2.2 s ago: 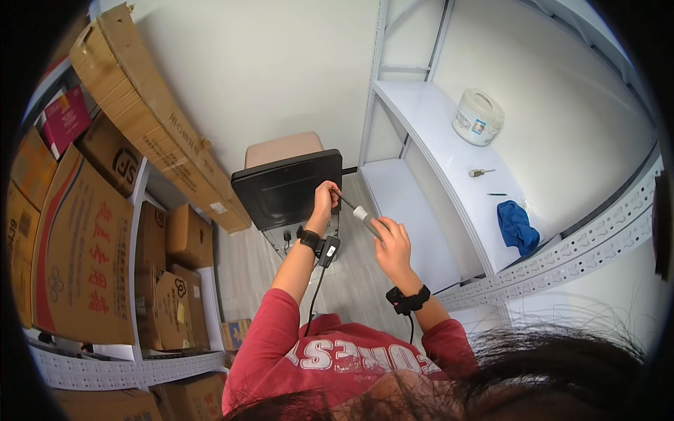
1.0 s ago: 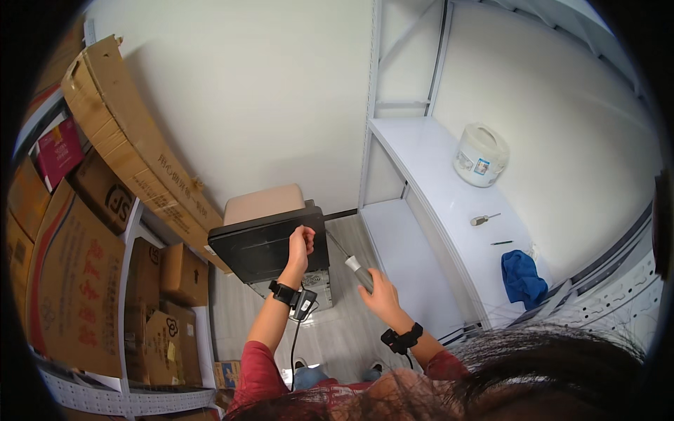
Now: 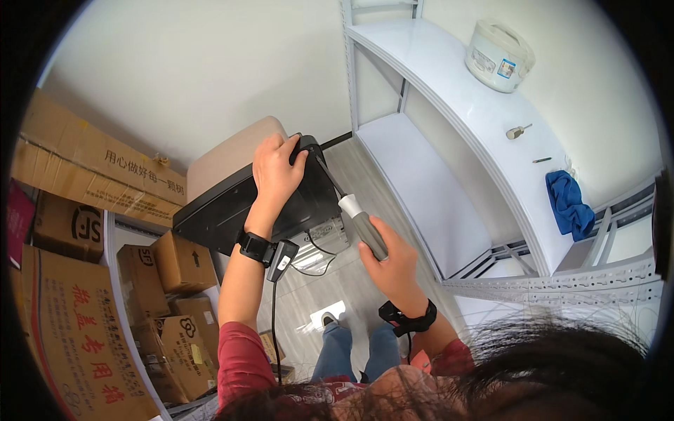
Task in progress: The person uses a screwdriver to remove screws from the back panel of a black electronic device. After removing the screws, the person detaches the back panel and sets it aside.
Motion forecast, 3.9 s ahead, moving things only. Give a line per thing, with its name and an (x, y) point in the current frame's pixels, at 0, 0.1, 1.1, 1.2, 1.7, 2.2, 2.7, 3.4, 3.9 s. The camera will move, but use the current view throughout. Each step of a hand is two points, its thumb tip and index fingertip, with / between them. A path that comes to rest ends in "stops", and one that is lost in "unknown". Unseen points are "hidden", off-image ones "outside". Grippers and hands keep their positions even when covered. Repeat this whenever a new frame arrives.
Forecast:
large gray and white screwdriver: (354, 212) (352, 207) (352, 186) (351, 183) (343, 188) (339, 182) (339, 182) (346, 182) (347, 180)
right hand: (363, 242)/(373, 215) (361, 238)/(371, 212) (359, 216)/(373, 193) (362, 207)/(377, 186) (355, 206)/(368, 183) (351, 212)/(359, 186) (350, 212)/(360, 184) (356, 206)/(382, 172) (359, 205)/(389, 170)

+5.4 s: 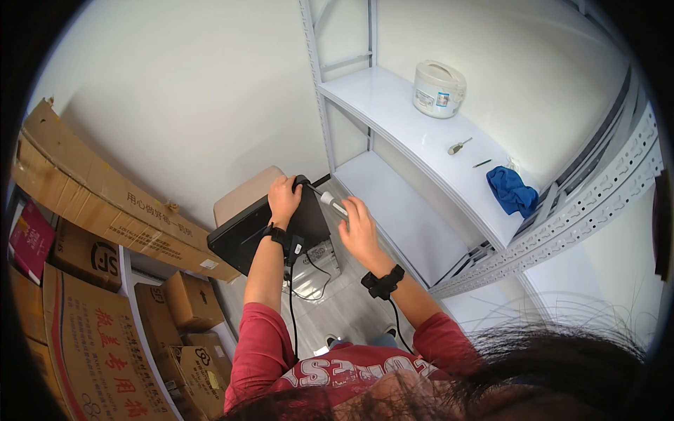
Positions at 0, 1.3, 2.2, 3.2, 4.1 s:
right hand: (345, 219)/(344, 200) (347, 230)/(344, 210) (353, 232)/(348, 213) (346, 233)/(342, 217) (341, 233)/(342, 215)

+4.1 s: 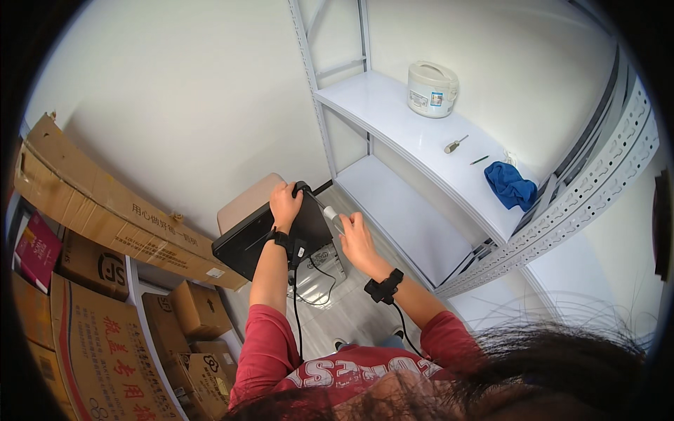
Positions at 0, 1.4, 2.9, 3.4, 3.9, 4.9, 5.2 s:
right hand: (342, 235)/(342, 217) (334, 224)/(340, 208) (338, 226)/(333, 208) (345, 224)/(334, 210) (345, 223)/(337, 209) (340, 223)/(339, 206) (336, 220)/(339, 205)

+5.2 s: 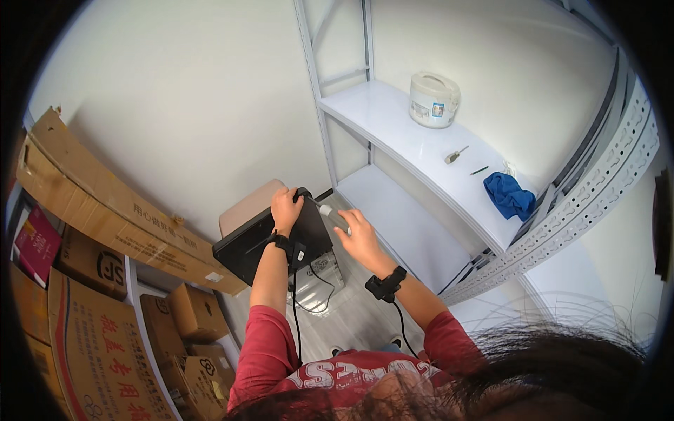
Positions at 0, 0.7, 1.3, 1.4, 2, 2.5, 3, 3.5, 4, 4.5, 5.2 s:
large gray and white screwdriver: (329, 213) (326, 208) (326, 204) (325, 204) (323, 208) (325, 204) (323, 200) stops
right hand: (337, 228)/(340, 212) (332, 224)/(333, 209) (336, 217)/(337, 202) (336, 218)/(336, 203) (327, 223)/(329, 209) (332, 218)/(333, 201) (331, 212)/(332, 200) stops

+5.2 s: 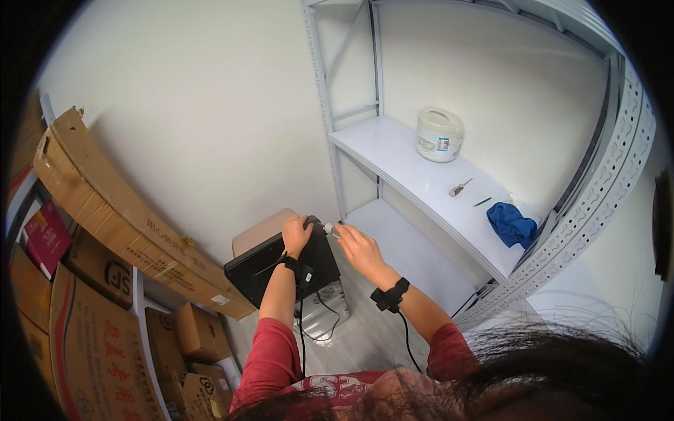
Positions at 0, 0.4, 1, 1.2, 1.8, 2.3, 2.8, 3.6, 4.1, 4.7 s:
large gray and white screwdriver: (331, 229) (331, 229) (333, 230) (333, 229) (334, 233) (334, 234) (342, 237) (349, 253) (322, 279) (287, 311)
right hand: (342, 241)/(339, 227) (346, 243)/(341, 230) (345, 244)/(342, 233) (344, 242)/(341, 232) (347, 246)/(340, 235) (344, 246)/(341, 233) (358, 252)/(348, 240) (368, 270)/(362, 259) (343, 290)/(336, 279) (303, 325)/(294, 308)

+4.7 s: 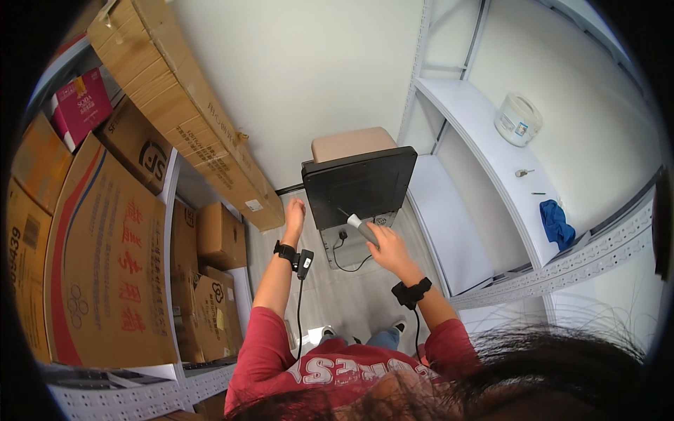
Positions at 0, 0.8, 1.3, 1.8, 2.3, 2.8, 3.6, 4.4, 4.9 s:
large gray and white screwdriver: (358, 224) (347, 233) (339, 239) (337, 237) (336, 237) (329, 240) (324, 241) (319, 244) (317, 243)
left hand: (298, 200)/(304, 205) (323, 199)/(312, 189) stops
right hand: (370, 243)/(368, 223) (356, 244)/(360, 240) (348, 248)/(353, 245) (346, 245)/(352, 243) (344, 244)/(349, 242) (335, 245)/(340, 244) (330, 243)/(332, 242) (322, 246)/(327, 242) (321, 244)/(320, 244)

